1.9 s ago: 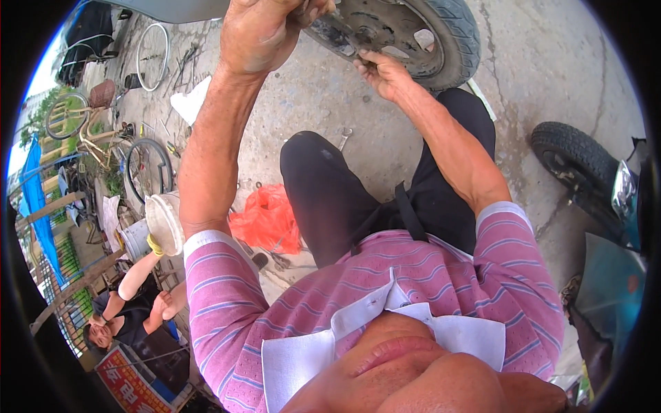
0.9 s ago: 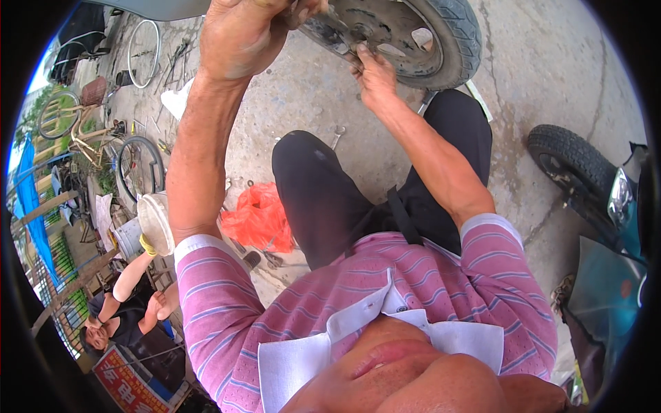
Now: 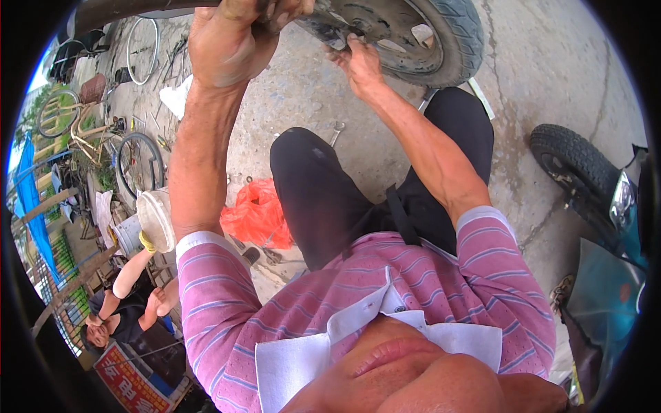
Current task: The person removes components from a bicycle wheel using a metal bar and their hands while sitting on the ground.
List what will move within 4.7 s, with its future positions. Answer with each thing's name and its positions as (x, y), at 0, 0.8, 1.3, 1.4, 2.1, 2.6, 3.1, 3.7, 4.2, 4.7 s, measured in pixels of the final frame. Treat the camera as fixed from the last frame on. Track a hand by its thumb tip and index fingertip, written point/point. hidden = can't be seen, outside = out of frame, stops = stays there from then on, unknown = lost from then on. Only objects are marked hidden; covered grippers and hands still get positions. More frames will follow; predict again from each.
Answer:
long dark metal pry bar: (191, 2) (295, 22) (308, 19) (314, 15) (303, 21) (296, 18) (290, 21) (202, 11) stops
left hand: outside/(265, 6) (162, 21)/(248, 4) (212, 11)/(263, 5) (216, 8)/(264, 5) (148, 45)/(216, 21) outside/(269, 1) (196, 12)/(256, 7) (148, 49)/(218, 30) (188, 14)/(241, 20) (201, 10)/(251, 15)
right hand: (349, 34)/(338, 35) (350, 39)/(352, 54) (353, 30)/(349, 44) (353, 31)/(350, 44) (356, 38)/(352, 45) (354, 40)/(352, 50) (350, 34)/(337, 36) (347, 36)/(337, 40) (356, 37)/(340, 43) (352, 41)/(361, 52)

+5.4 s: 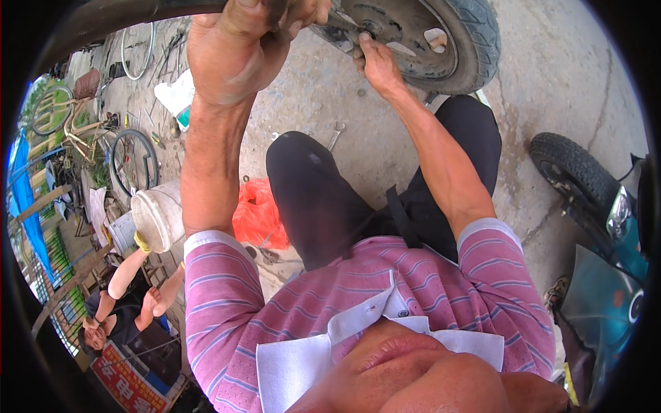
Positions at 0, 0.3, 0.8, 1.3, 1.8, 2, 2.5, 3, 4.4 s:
long dark metal pry bar: (212, 4) (218, 5) (211, 20) (216, 23) (205, 9) (206, 5) (201, 29) (199, 32) (199, 37)
left hand: (203, 3)/(259, 15) (195, 1)/(255, 23) (191, 35)/(265, 36) (187, 28)/(267, 39) (198, 13)/(252, 25) (185, 13)/(258, 25) (183, 44)/(246, 44) (184, 66)/(249, 47) (177, 91)/(240, 54)

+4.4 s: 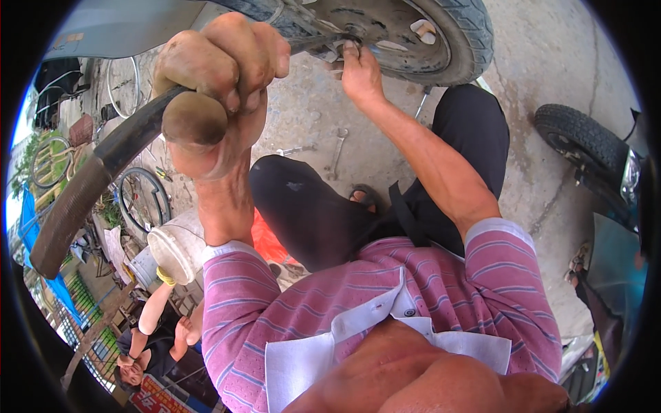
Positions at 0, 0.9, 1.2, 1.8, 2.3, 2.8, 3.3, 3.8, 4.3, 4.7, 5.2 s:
long dark metal pry bar: (170, 104) (169, 103) (166, 108) (173, 127) (181, 115) (172, 136) (179, 125) (175, 126) (178, 129) (177, 126) (182, 139)
left hand: (165, 180)/(223, 107) (157, 183)/(222, 110) (156, 178)/(222, 110) (170, 197)/(220, 130) (174, 191)/(230, 118) (166, 199)/(223, 138) (173, 202)/(225, 130) (170, 203)/(225, 131) (160, 201)/(219, 135) (162, 204)/(222, 132) (163, 210)/(218, 141)

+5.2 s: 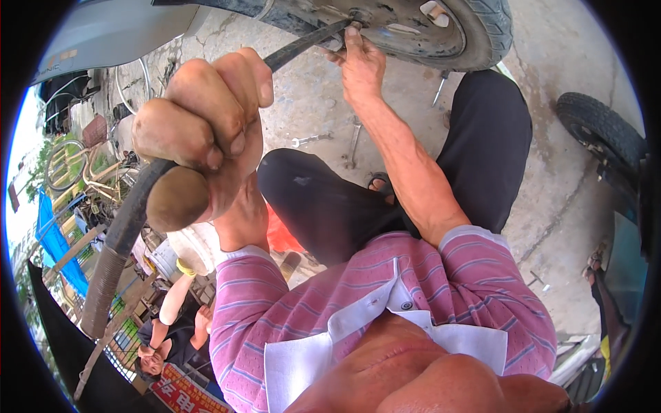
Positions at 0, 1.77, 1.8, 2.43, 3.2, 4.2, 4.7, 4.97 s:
long dark metal pry bar: (160, 168) (194, 137) (196, 137) (242, 85) (206, 122) (202, 116) (210, 107) (211, 93)
left hand: (149, 247)/(202, 161) (151, 239)/(196, 170) (150, 239)/(195, 170) (137, 243)/(187, 172) (116, 394)/(122, 327) (96, 393)/(95, 318) outside/(99, 348) unknown
right hand: (348, 30)/(335, 38) (354, 33)/(329, 36) (353, 33)/(330, 36) (359, 32)/(327, 29) (355, 30)/(321, 33) (364, 29)/(328, 27) (366, 29)/(321, 31) (365, 27)/(322, 28)

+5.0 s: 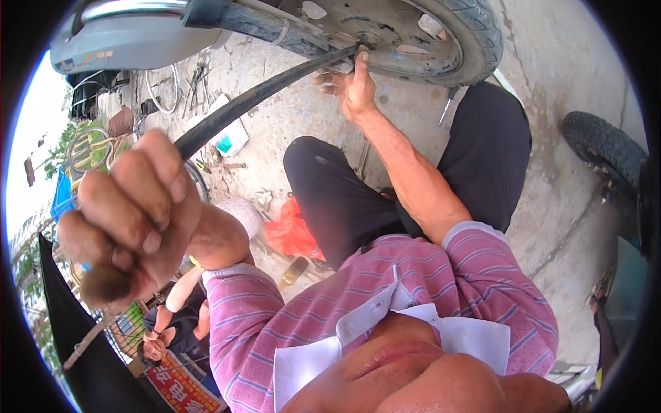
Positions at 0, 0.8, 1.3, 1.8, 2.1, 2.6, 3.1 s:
long dark metal pry bar: (229, 112) (94, 210) (245, 173) (349, 137) (343, 158) stops
right hand: (367, 53)/(332, 52) (380, 43)/(349, 48) (379, 49)/(341, 60) (385, 47)/(347, 59) (387, 48)/(351, 56) (369, 61)/(346, 73) (469, 164)/(467, 150)

